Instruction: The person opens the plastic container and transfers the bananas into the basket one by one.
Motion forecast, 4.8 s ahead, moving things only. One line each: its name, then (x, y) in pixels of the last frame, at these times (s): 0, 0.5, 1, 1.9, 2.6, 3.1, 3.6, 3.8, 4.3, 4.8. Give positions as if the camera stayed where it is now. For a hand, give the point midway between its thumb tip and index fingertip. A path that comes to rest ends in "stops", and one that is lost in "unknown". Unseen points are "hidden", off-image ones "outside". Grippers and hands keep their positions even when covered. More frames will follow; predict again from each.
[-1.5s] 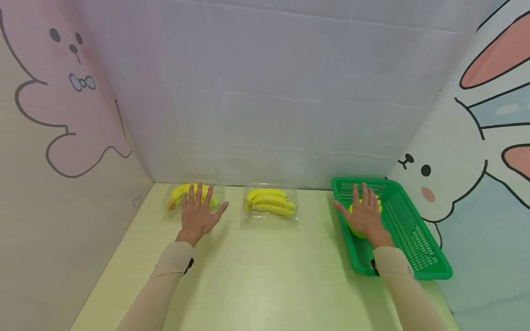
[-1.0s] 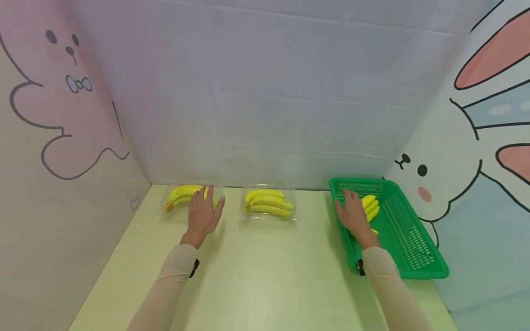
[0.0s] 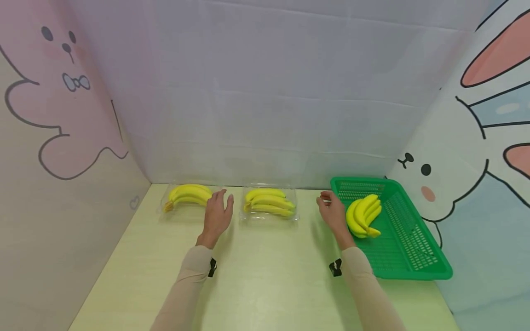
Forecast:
clear plastic clamshell container: (270, 202) (270, 202) (270, 202) (270, 202) (270, 202) (271, 204) (271, 207) (271, 208) (273, 212) (274, 215)
bunch of yellow bananas: (269, 202) (269, 202) (269, 202) (269, 202) (270, 201) (270, 203) (270, 206) (271, 207) (273, 211) (273, 214)
left hand: (228, 193) (233, 198) (234, 206) (241, 213) (242, 215) (241, 218) (242, 222) (242, 224) (243, 229) (244, 232)
right hand: (318, 196) (308, 201) (302, 209) (296, 216) (295, 217) (296, 219) (297, 222) (298, 224) (300, 229) (301, 233)

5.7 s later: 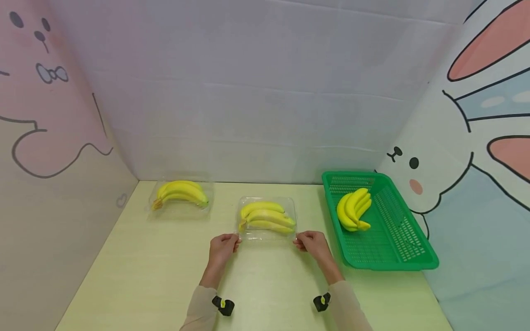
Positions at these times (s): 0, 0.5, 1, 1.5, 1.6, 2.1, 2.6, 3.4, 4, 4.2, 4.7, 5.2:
clear plastic clamshell container: (267, 219) (268, 223) (269, 227) (269, 231) (269, 233) (270, 237) (271, 242) (270, 246) stops
bunch of yellow bananas: (267, 217) (267, 220) (268, 224) (268, 229) (268, 230) (269, 234) (270, 238) (270, 241) stops
left hand: (236, 236) (237, 241) (237, 246) (237, 251) (237, 252) (237, 257) (237, 262) (237, 267) (236, 269) (236, 269) (231, 265) (231, 265)
right hand: (296, 237) (297, 241) (298, 247) (299, 251) (299, 253) (300, 258) (301, 263) (302, 267) (302, 269) (302, 269) (305, 263) (302, 264)

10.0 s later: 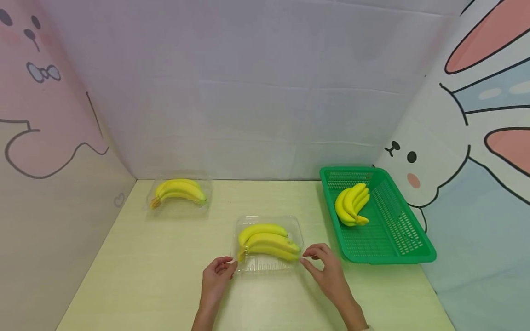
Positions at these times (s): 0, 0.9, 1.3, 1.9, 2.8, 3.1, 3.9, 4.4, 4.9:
clear plastic clamshell container: (268, 245) (269, 244) (270, 242) (270, 238) (270, 234) stops
right hand: (301, 259) (302, 241) (302, 226) (302, 207) (301, 191) (300, 186) (296, 183) (294, 191) (293, 200)

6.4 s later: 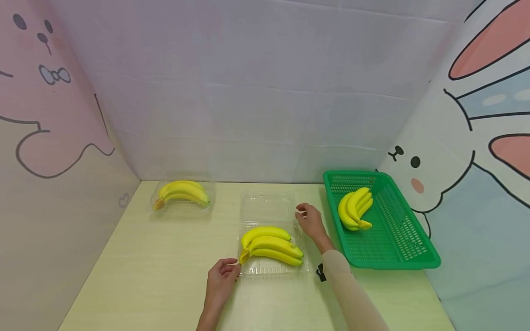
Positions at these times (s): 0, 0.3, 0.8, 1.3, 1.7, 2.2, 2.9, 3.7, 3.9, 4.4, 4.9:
right hand: (295, 211) (292, 213) (287, 218) (280, 223) (274, 229) (266, 235) (257, 246) (247, 256) (246, 257) (242, 258) (238, 260)

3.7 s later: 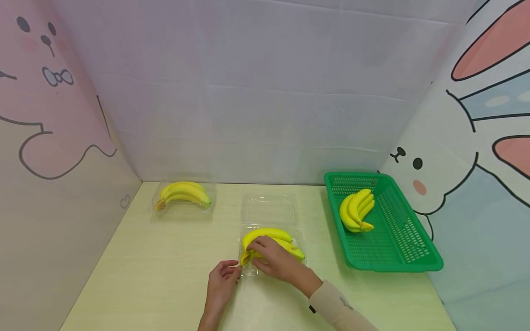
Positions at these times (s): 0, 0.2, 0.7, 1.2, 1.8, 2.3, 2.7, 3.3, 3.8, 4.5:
right hand: (248, 257) (246, 258) (243, 259) (239, 261) (240, 262) (244, 257) (247, 254) (261, 242) (269, 238) (281, 228)

